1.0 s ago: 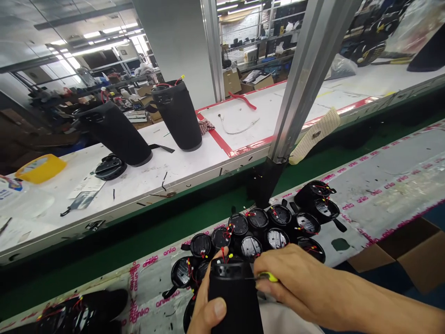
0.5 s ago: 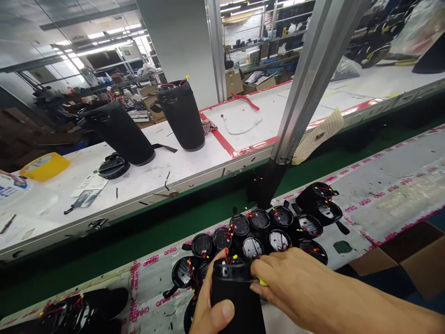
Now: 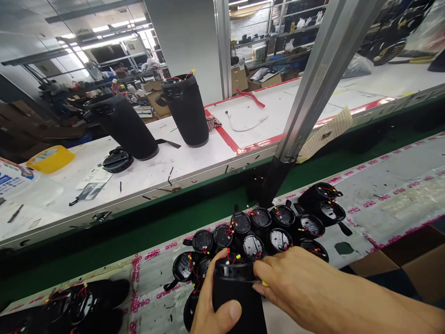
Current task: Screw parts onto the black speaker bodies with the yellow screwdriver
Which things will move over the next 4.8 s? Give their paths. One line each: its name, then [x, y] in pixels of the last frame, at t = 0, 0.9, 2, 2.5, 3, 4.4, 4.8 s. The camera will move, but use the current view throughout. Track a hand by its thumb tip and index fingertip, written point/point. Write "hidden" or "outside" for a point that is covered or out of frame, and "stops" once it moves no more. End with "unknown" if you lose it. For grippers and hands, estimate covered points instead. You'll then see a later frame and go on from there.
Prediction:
yellow and black hand tool: [264, 283] [261, 279] [258, 279] [259, 263] [253, 261] [258, 287] [257, 286]
black cylindrical speaker body: [238, 297] [234, 293] [236, 297] [242, 295] [231, 297] [228, 301] [229, 302]
left hand: [233, 301]/[227, 251] [239, 298]/[221, 248] [245, 297]/[220, 252] [235, 286]/[223, 252] [220, 302]/[223, 250] [232, 300]/[219, 251] [233, 298]/[219, 250]
right hand: [259, 286]/[268, 295] [256, 285]/[262, 291] [261, 286]/[264, 292] [247, 275]/[247, 268] [245, 276]/[244, 265] [252, 285]/[252, 289] [252, 283]/[251, 288]

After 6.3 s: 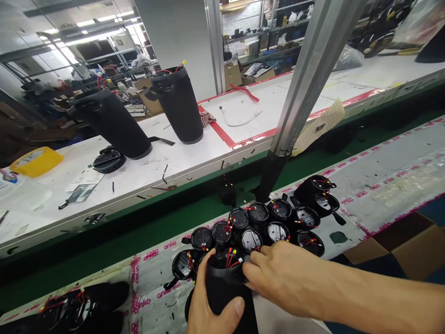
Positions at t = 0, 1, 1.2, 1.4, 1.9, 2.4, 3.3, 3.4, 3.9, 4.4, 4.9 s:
yellow and black hand tool: hidden [252, 258] [248, 273] [248, 277] hidden hidden hidden hidden [245, 278] [244, 278] hidden
black cylindrical speaker body: [231, 295] [225, 293] [227, 294] [226, 296] [227, 297] [227, 298] [229, 298] [227, 298] [227, 292] [224, 294] [221, 291]
left hand: [236, 291]/[214, 250] [211, 276]/[212, 250] [217, 282]/[216, 252] [221, 282]/[218, 252] [225, 280]/[221, 254] [231, 282]/[211, 255] [230, 283]/[210, 257] [229, 282]/[209, 259] [221, 278]/[205, 252] [222, 271]/[199, 258] [223, 276]/[196, 260]
right hand: [257, 278]/[256, 283] [246, 263]/[250, 269] [241, 277]/[249, 278] [241, 278]/[250, 280] [244, 276]/[251, 278] [247, 277]/[255, 280] [245, 282]/[256, 281] [248, 280]/[255, 281] [239, 275]/[245, 281] [243, 275]/[243, 284] [250, 283]/[246, 290]

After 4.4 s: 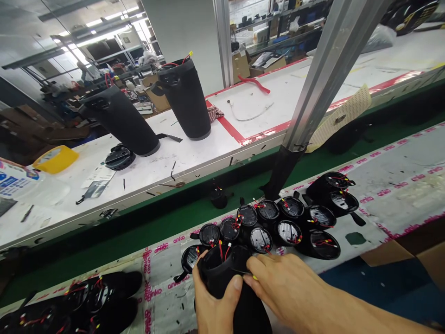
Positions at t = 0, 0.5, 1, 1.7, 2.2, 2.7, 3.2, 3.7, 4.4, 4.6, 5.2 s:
yellow and black hand tool: [254, 276] hidden hidden hidden hidden hidden hidden [256, 244] [197, 211] [200, 211] [221, 224]
black cylindrical speaker body: [234, 291] [231, 288] [223, 288] [233, 297] [227, 295] [228, 297] [232, 299] [210, 303] [176, 299] [180, 301] [182, 294]
black cylindrical speaker body: [218, 197] [218, 197] [218, 197] [218, 197] [218, 197] [218, 197] [218, 197] [218, 197] [187, 217] [193, 218] [168, 249]
left hand: [232, 270]/[208, 254] [233, 274]/[205, 256] [224, 272]/[198, 261] [223, 278]/[207, 254] [229, 280]/[208, 251] [242, 282]/[227, 253] [247, 283]/[232, 253] [205, 284]/[198, 256] [185, 293]/[170, 293] [190, 296]/[174, 294] [148, 274]/[150, 263]
right hand: [253, 273]/[253, 283] [259, 282]/[257, 289] [247, 291]/[244, 293] [243, 278]/[251, 285] [247, 275]/[253, 283] [253, 277]/[257, 281] [265, 276]/[267, 288] [247, 247]/[245, 253] [198, 217]/[196, 210] [199, 218]/[199, 211] [209, 234]/[212, 233]

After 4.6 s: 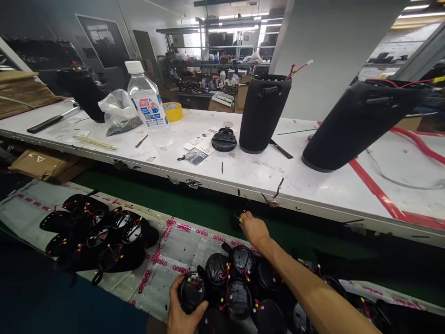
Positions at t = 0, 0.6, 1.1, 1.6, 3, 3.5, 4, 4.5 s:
yellow and black hand tool: [241, 220] [309, 277] outside outside outside outside outside outside
black cylindrical speaker body: [238, 225] [249, 256] [269, 328] outside outside outside outside outside
left hand: [200, 295]/[184, 277] [197, 256]/[192, 240] outside/[304, 296] outside/[320, 324] outside/[286, 300] outside/[282, 296] outside/[272, 295] outside/[273, 293]
right hand: [237, 226]/[239, 219] [288, 276]/[288, 275] outside/[355, 325] outside outside outside outside outside

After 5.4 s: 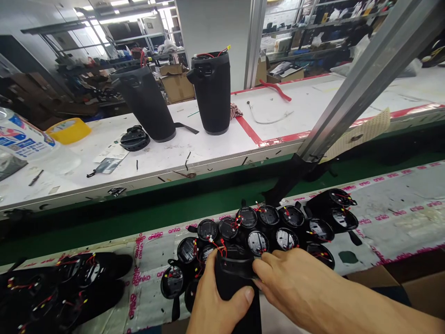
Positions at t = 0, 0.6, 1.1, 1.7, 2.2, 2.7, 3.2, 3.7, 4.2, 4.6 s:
yellow and black hand tool: [269, 266] [272, 264] [261, 267] [260, 273] [260, 269] [260, 265] hidden hidden hidden hidden
left hand: [248, 284]/[229, 248] [241, 275]/[230, 247] [231, 282]/[225, 239] [242, 282]/[227, 242] [243, 280]/[218, 246] [238, 274]/[222, 242] [240, 276]/[219, 241] [240, 279]/[219, 242] [241, 282]/[218, 244] [233, 270]/[223, 240]
right hand: [269, 284]/[273, 297] [262, 260]/[257, 263] [257, 272]/[258, 278] [256, 276]/[263, 285] [258, 281]/[265, 289] [254, 269]/[259, 276] [258, 277]/[262, 285] [263, 278]/[265, 286] [271, 282]/[268, 288] [251, 272]/[259, 277]

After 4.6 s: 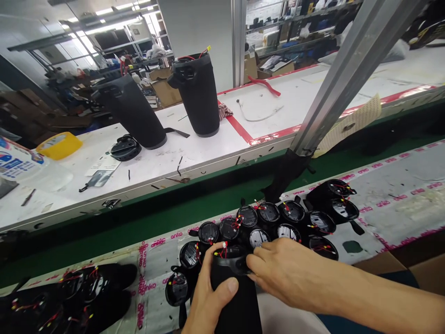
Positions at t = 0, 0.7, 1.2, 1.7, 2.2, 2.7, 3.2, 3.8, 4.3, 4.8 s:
yellow and black hand tool: hidden [256, 271] [249, 278] [248, 281] [248, 284] [246, 259] [275, 266] [271, 272] hidden hidden
black cylindrical speaker body: [235, 291] [230, 291] [229, 292] [228, 291] [229, 288] [239, 291] [245, 284] [240, 290] [239, 293] [238, 293]
left hand: [232, 275]/[223, 244] [221, 270]/[204, 244] [225, 270]/[203, 248] [226, 274]/[201, 253] [222, 269]/[202, 251] [209, 260]/[195, 240] unknown
right hand: [252, 274]/[260, 279] [253, 271]/[253, 278] [248, 276]/[249, 287] [254, 285]/[252, 293] [250, 282]/[250, 291] [234, 274]/[229, 255] [255, 257]/[249, 249] [265, 271]/[267, 278] [273, 272]/[267, 283] [279, 285]/[263, 283]

